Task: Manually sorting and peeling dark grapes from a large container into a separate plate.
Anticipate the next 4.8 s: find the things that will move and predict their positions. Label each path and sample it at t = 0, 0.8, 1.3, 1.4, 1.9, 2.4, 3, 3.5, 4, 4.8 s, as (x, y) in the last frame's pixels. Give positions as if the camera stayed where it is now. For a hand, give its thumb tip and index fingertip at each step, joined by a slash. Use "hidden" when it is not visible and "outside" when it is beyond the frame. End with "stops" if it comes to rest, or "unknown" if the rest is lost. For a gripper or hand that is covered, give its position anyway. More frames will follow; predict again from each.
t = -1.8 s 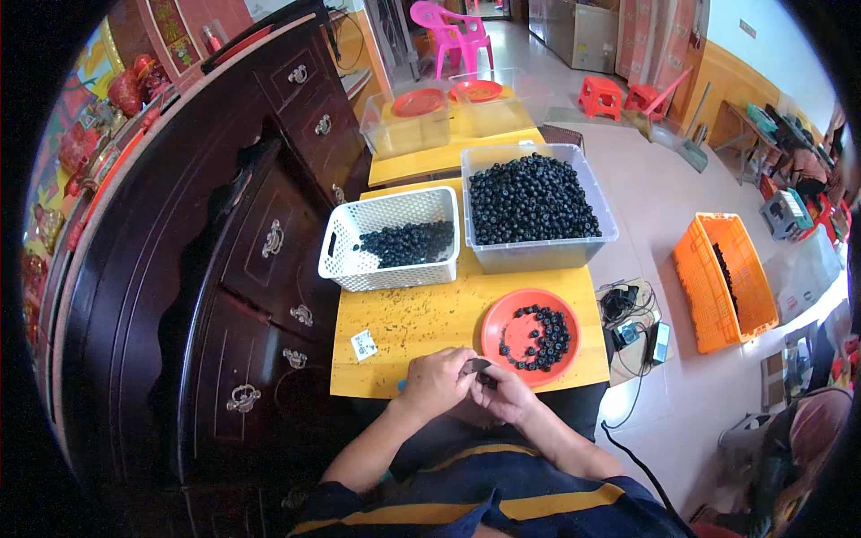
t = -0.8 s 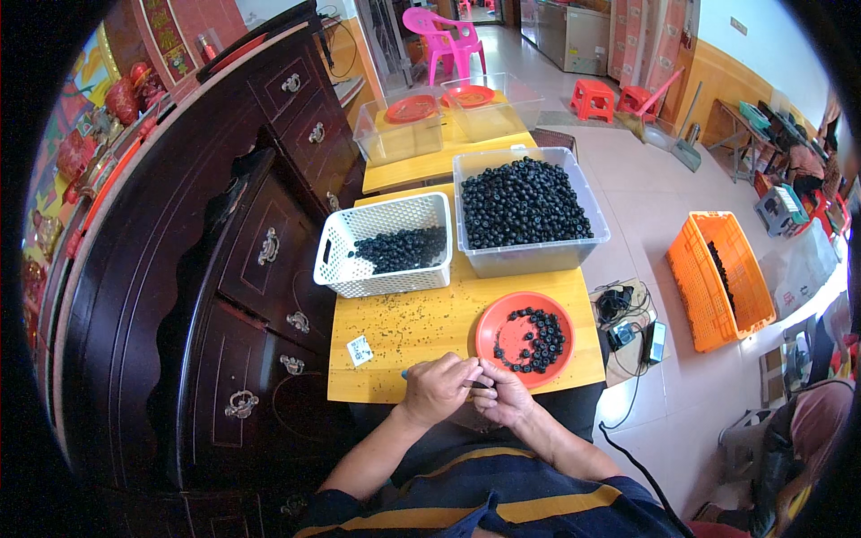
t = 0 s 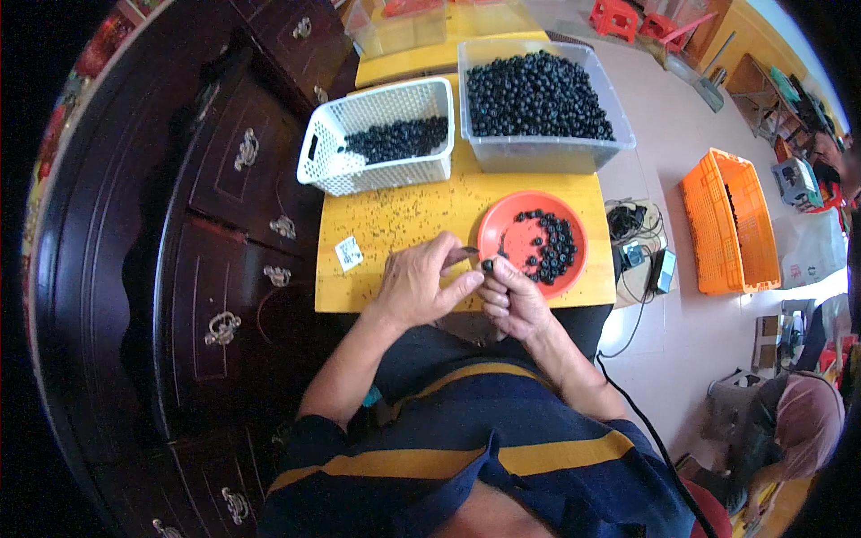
small knife with blue handle: (444, 256) (439, 273) (439, 275) (438, 277) (446, 276) (390, 160) (455, 300) (451, 295) (444, 281) (459, 290)
dark grape: (487, 265) (481, 276) (482, 275) (482, 278) (472, 279) hidden hidden hidden hidden hidden
left hand: (481, 278)/(457, 260) (490, 286)/(461, 273) (492, 284)/(459, 276) (493, 286)/(460, 278) (485, 283)/(471, 271) (418, 161)/(398, 160) (482, 301)/(483, 277) (482, 298)/(468, 285) (476, 289)/(453, 284) (486, 281)/(479, 273)
right hand: (499, 264)/(485, 270) (495, 270)/(481, 275) (494, 267)/(492, 273) (495, 266)/(493, 274) (490, 271)/(481, 281) (488, 265)/(466, 266) (488, 264)/(461, 264) (484, 271)/(464, 270) (477, 276)/(476, 289) (493, 271)/(489, 285)

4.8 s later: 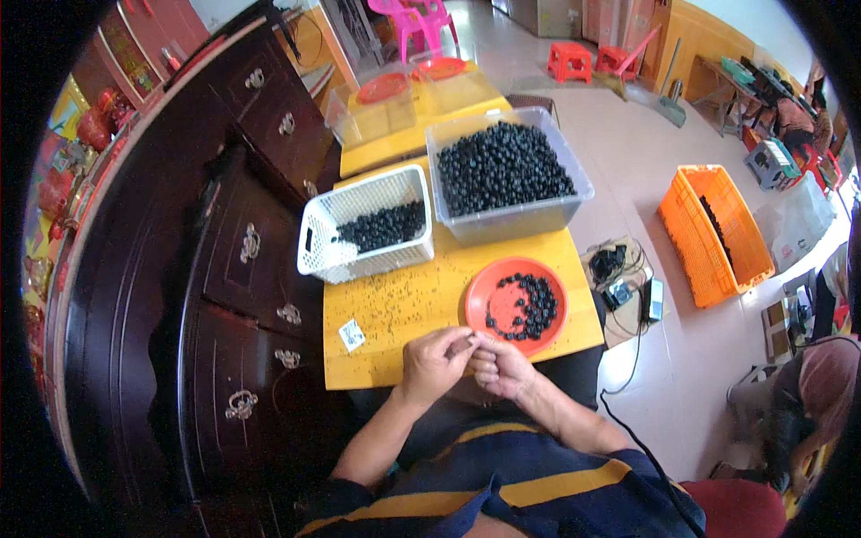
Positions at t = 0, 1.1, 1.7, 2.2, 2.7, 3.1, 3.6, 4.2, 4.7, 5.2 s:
small knife with blue handle: (451, 351) (444, 344) (443, 348) (357, 238) (451, 342) (458, 352) (454, 340) (451, 338) (445, 342) (440, 339)
left hand: (474, 340)/(467, 334) (490, 348)/(466, 338) (478, 347)/(468, 335) (382, 241)/(368, 245) (474, 342)/(474, 327) (479, 349)/(481, 333) (477, 338)/(470, 328) (480, 340)/(465, 329) (492, 356)/(460, 344) (488, 353)/(459, 337)
right hand: (481, 330)/(479, 343) (489, 331)/(489, 340) (478, 330)/(478, 342) (486, 319)/(458, 330) (505, 308)/(466, 312) (495, 311)/(457, 315) (482, 324)/(478, 336) (486, 322)/(482, 336) (485, 332)/(476, 344) (485, 330)/(479, 341)

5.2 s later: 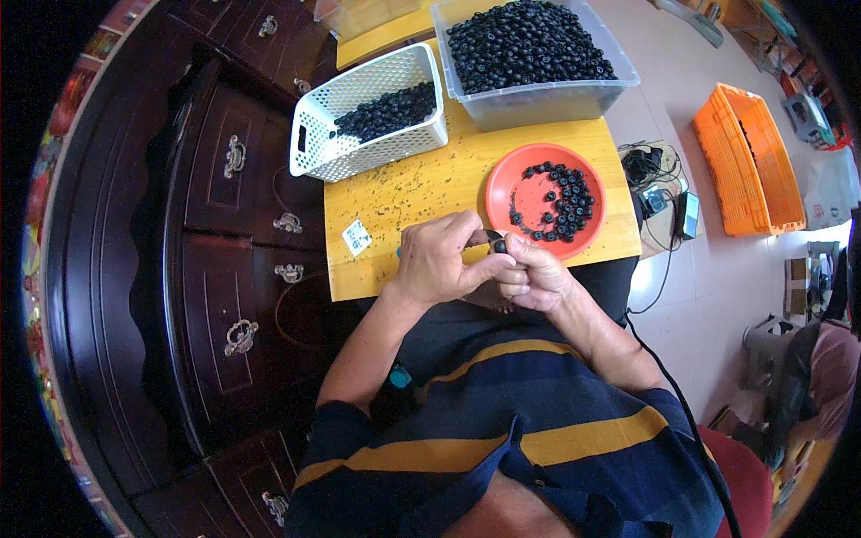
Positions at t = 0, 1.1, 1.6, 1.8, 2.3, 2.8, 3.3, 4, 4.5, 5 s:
small knife with blue handle: (455, 242) (459, 255) (367, 120) (411, 185) (487, 256) (480, 253) (458, 246) (448, 240) (443, 246) (453, 243)
dark grape: hidden hidden (515, 259) (525, 245) (516, 246) (504, 228) (500, 251) stops
left hand: (513, 261)/(477, 239) (493, 254)/(485, 238) (399, 121)/(377, 127) (450, 182)/(438, 179) (514, 253)/(511, 232) (506, 242)/(502, 219) (515, 264)/(486, 239) stops
right hand: (510, 231)/(501, 245) (496, 232)/(501, 247) (521, 210)/(491, 223) (536, 197)/(495, 202) (533, 200)/(483, 206) (515, 217)/(498, 225) (516, 238)/(498, 257) (508, 236)/(494, 256) stops

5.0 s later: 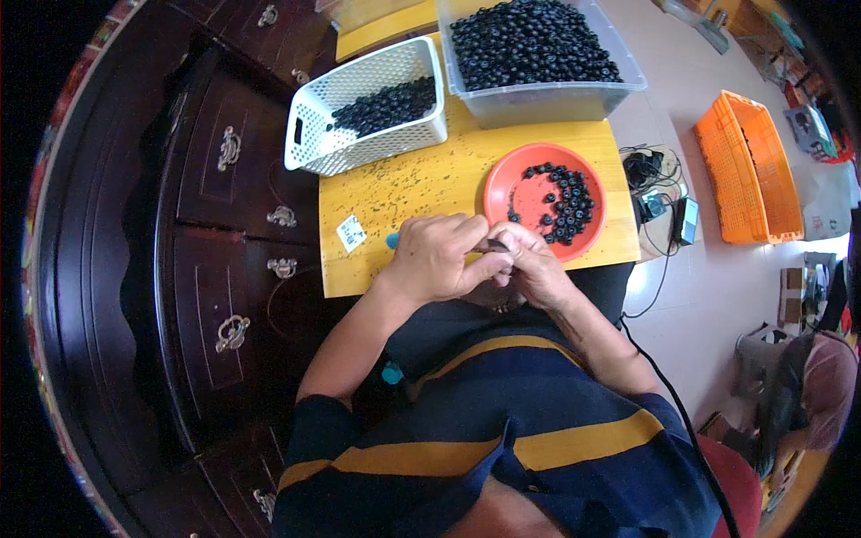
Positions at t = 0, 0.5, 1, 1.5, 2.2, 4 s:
small knife with blue handle: (451, 243) (449, 229) (389, 127) (478, 221) (463, 239) (461, 260)
dark grape: (496, 247) (477, 226) hidden hidden hidden hidden
left hand: (508, 263)/(477, 243) (475, 234)/(461, 222) (423, 132)/(404, 137) (496, 224)/(482, 211) (491, 213)/(488, 211) (491, 217)/(489, 220)
right hand: (506, 232)/(494, 256) (501, 232)/(494, 253) (552, 207)/(564, 177) (548, 199)/(563, 170) (504, 203)/(512, 179) (504, 252)/(506, 229)

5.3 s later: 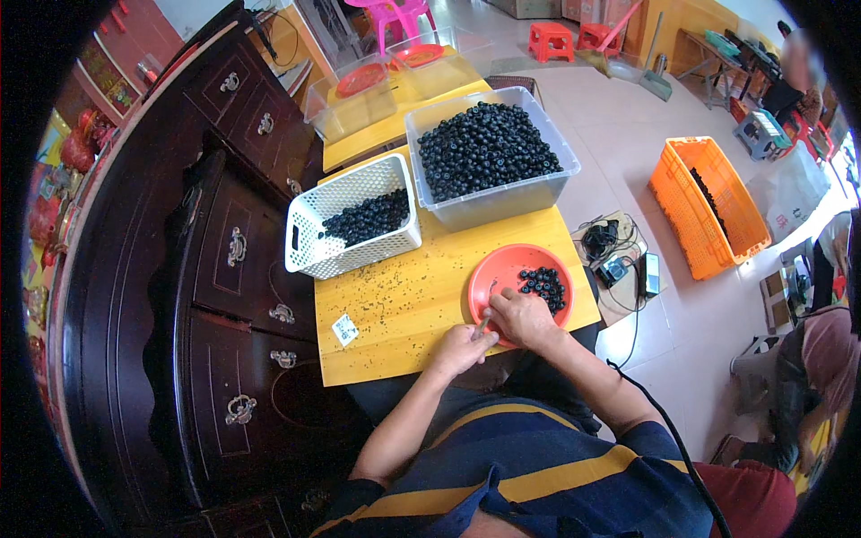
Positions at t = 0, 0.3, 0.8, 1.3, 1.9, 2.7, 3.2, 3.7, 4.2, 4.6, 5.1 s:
small knife with blue handle: (472, 339) (458, 358) (451, 347) (450, 399) (434, 353) (443, 358) (443, 352) (430, 350) (419, 357) (417, 357) (423, 353)
handful of dark grapes: hidden hidden hidden (507, 289) (484, 334) (478, 361) hidden hidden hidden hidden hidden
left hand: (496, 334)/(482, 349) (482, 320)/(474, 325) (472, 335)/(464, 342) (446, 357)/(462, 369) (459, 344)/(453, 331) (464, 358)/(457, 344) (461, 350)/(456, 340) (457, 346)/(447, 353) (470, 359)/(440, 350) (468, 357)/(436, 352) (454, 348)/(441, 339)
right hand: (488, 315)/(499, 309) (487, 298)/(497, 298) (472, 302)/(479, 301) (510, 260)/(493, 266) (474, 315)/(464, 336) (463, 329)/(450, 355) (461, 328)/(445, 345) (462, 332)/(464, 350) (466, 329)/(463, 346) (458, 328)/(459, 345) (459, 331)/(454, 348)

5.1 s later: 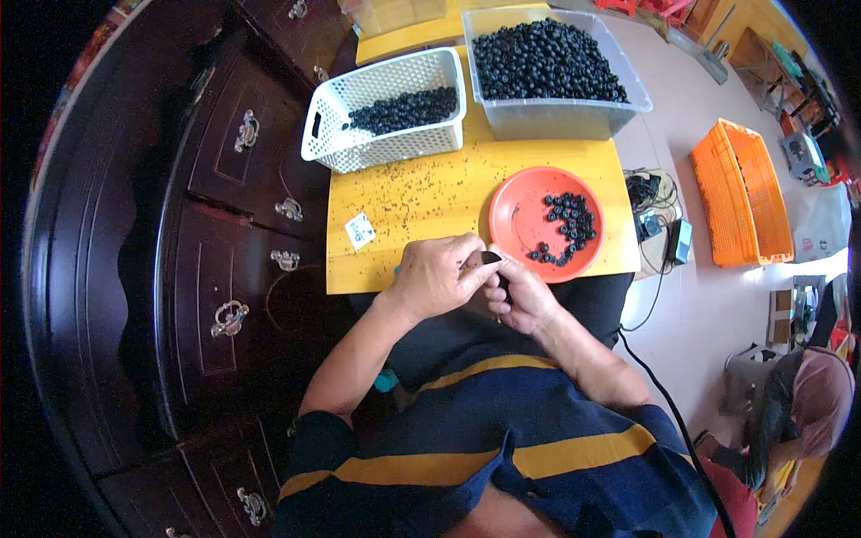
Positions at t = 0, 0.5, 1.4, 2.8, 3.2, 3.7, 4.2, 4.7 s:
small knife with blue handle: (452, 264) (422, 194) (472, 284) (466, 272) (464, 273) (462, 277) (462, 279) (452, 260)
dark grape: (487, 262) (456, 178) hidden hidden hidden hidden hidden hidden
dark grape: hidden hidden hidden (491, 262) (488, 261) (490, 252) (492, 248) (495, 246)
left hand: (490, 263)/(476, 251) (462, 193)/(448, 178) (505, 290)/(511, 276) (488, 268)/(486, 250) (488, 268)/(489, 246) (492, 262)/(490, 247) (492, 261)/(488, 249) (498, 260)/(470, 246)
right hand: (495, 246)/(486, 264) (514, 229)/(489, 232) (504, 234)/(492, 239) (493, 252)/(490, 263) (496, 254)/(492, 266) (500, 248)/(492, 258) (502, 244)/(496, 254) (506, 242)/(500, 249)

